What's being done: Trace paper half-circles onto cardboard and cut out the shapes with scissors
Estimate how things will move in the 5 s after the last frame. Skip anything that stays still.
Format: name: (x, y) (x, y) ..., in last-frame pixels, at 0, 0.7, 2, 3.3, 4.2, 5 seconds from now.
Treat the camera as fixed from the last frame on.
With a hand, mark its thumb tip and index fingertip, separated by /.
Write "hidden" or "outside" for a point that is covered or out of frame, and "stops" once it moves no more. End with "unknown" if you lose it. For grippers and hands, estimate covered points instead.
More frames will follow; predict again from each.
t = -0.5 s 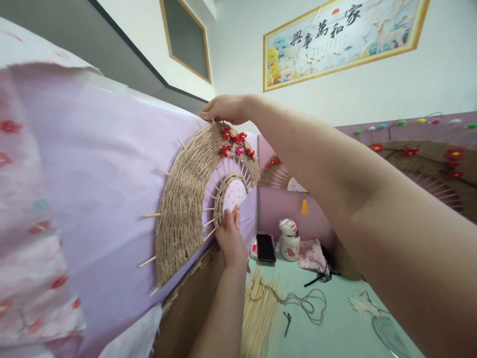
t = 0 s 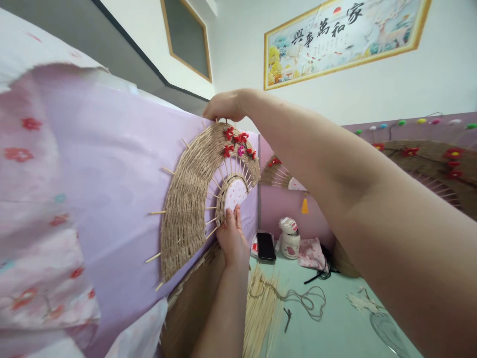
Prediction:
woven jute fan with red flowers: (207, 189) (214, 182) (211, 190) stops
small red scissors: hidden hidden outside outside (403, 297) (403, 297)
long piece of jute twine: (298, 296) (298, 296) (298, 296) (298, 296) (298, 296) (279, 262)
left hand: (227, 210)/(234, 208) (233, 211)/(237, 211) outside outside outside outside

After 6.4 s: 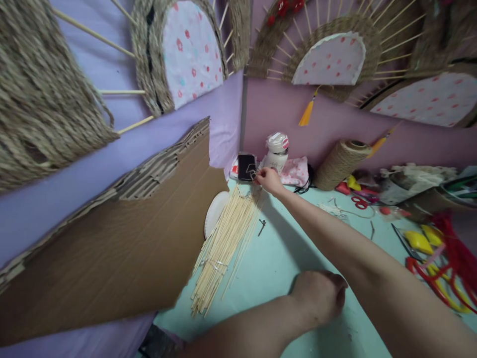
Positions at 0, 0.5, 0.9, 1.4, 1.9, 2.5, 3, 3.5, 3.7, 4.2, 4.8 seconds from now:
long piece of jute twine: (253, 181) (250, 185) (252, 180) (251, 182) (251, 186) (292, 185) (310, 212) (345, 267) (310, 236) (342, 254) (460, 321)
left hand: (344, 292)/(344, 291) (344, 292)/(345, 291) (343, 292)/(342, 292) (343, 291)/(340, 292) (267, 247)/(262, 230) (238, 241)/(236, 223) (240, 240)/(236, 222) (240, 240)/(237, 222) (240, 241)/(237, 223) (238, 241)/(236, 223) (335, 297)/(302, 237)
right hand: (258, 178)/(254, 178) (254, 192)/(249, 193) (256, 179)/(251, 179) (247, 190)/(248, 187) (248, 191)/(248, 185) (340, 168)/(341, 165) unknown

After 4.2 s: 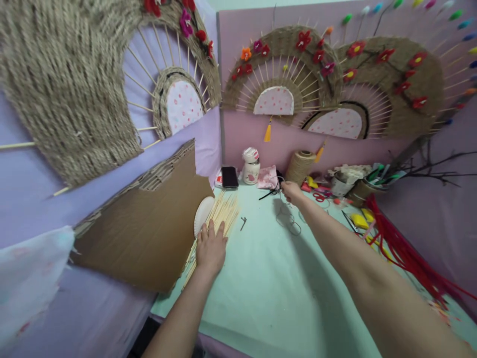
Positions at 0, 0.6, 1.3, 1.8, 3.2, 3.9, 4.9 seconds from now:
long piece of jute twine: (293, 226) (330, 235) (331, 274) (340, 286) outside hidden hidden
left hand: (224, 237)/(221, 222) (284, 250)/(263, 216) (326, 255)/(328, 262) (343, 274)/(349, 275) (346, 262)/(351, 267) (316, 263)/(323, 261) (224, 230)/(220, 225)

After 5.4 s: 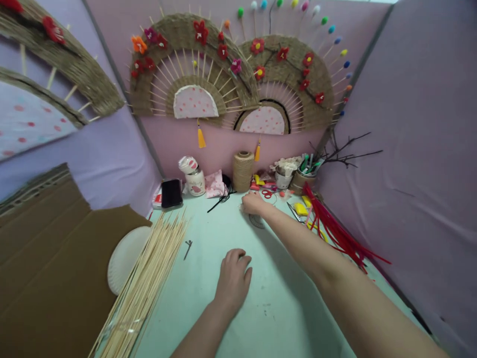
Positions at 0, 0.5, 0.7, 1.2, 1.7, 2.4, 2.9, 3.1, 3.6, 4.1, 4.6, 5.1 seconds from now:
white fabric scrap: (244, 204) (253, 195) (278, 177) (294, 184) (287, 193) hidden hidden hidden hidden hidden hidden hidden
clear plastic protractor: (256, 221) (256, 221) (256, 221) (256, 221) (256, 221) (256, 221) (256, 221) (257, 216) (266, 207) stops
left hand: (247, 266)/(253, 261) (245, 266)/(254, 260) (246, 266)/(253, 260) (246, 265)/(253, 259) (246, 266)/(254, 259) (248, 268)/(254, 261) (249, 269)/(254, 261) (250, 270)/(254, 261) (241, 270)/(243, 259) (128, 301)/(128, 296) (157, 260)/(151, 262) (160, 260)/(154, 258)
right hand: (241, 207)/(242, 202) (249, 194)/(251, 191) (274, 177)/(276, 179) (298, 186)/(299, 186) (287, 193)/(292, 189) (246, 209)/(245, 203) unknown

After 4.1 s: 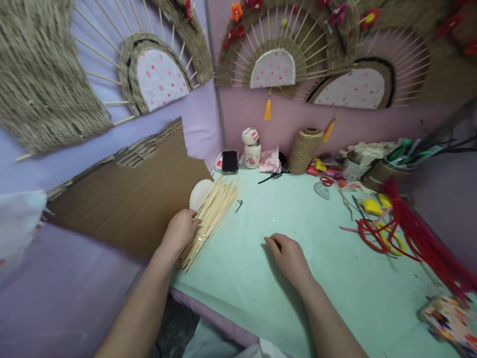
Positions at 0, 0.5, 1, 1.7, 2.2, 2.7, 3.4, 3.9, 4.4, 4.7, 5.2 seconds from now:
white half paper plate: (200, 194) (200, 194) (200, 194) (202, 189) (203, 190) (203, 186) (202, 179) (224, 212) (209, 218) (208, 215) (204, 206)
white paper half-circle: hidden hidden hidden hidden hidden hidden (209, 201) (209, 201) (205, 209) (207, 207) (201, 186)
left hand: (200, 218)/(199, 217) (217, 202)/(212, 203) (218, 203)/(213, 201) (201, 200)/(198, 193) (198, 193)/(197, 194) (193, 186)/(192, 190) (194, 182)/(194, 185) (215, 222)/(218, 222) (201, 229)/(207, 225) (199, 229)/(204, 224) (197, 222)/(203, 216)
right hand: (267, 236)/(272, 251) (265, 243)/(266, 255) (264, 245)/(264, 256) (263, 246)/(262, 255) (264, 248)/(263, 256) (264, 249)/(263, 257) (265, 249)/(264, 257) (251, 232)/(249, 237) (197, 191)/(190, 190) (197, 191)/(192, 189) (200, 174)/(201, 178)

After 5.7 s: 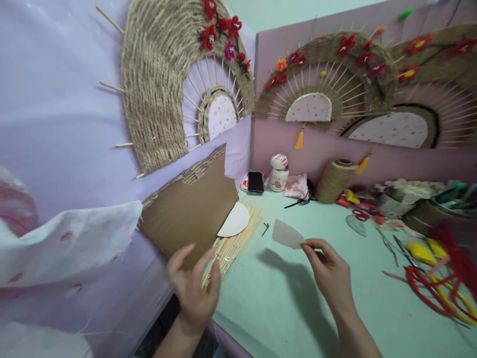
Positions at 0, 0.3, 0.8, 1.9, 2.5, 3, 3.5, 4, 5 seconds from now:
white half paper plate: (287, 235) (285, 255) (294, 267) (380, 310) (343, 297) (328, 273) (357, 279) (324, 275) (337, 291)
brown cardboard sheet: (192, 207) (191, 210) (216, 214) (325, 279) (339, 254) stops
left hand: (216, 258)/(213, 245) (193, 262)/(175, 246) (193, 262)/(200, 250) (287, 265)/(285, 253) (333, 285)/(328, 289) (330, 275)/(331, 282) (322, 277)/(322, 285) (346, 287)/(336, 278) (363, 309)/(350, 301)
right hand: (304, 244)/(303, 246) (304, 265)/(302, 267) (315, 277)/(311, 279) (419, 323)/(412, 322) (374, 295)/(364, 295) (361, 289)/(354, 300) (391, 297)/(385, 308) (363, 303)/(355, 305) (381, 327)/(373, 327)

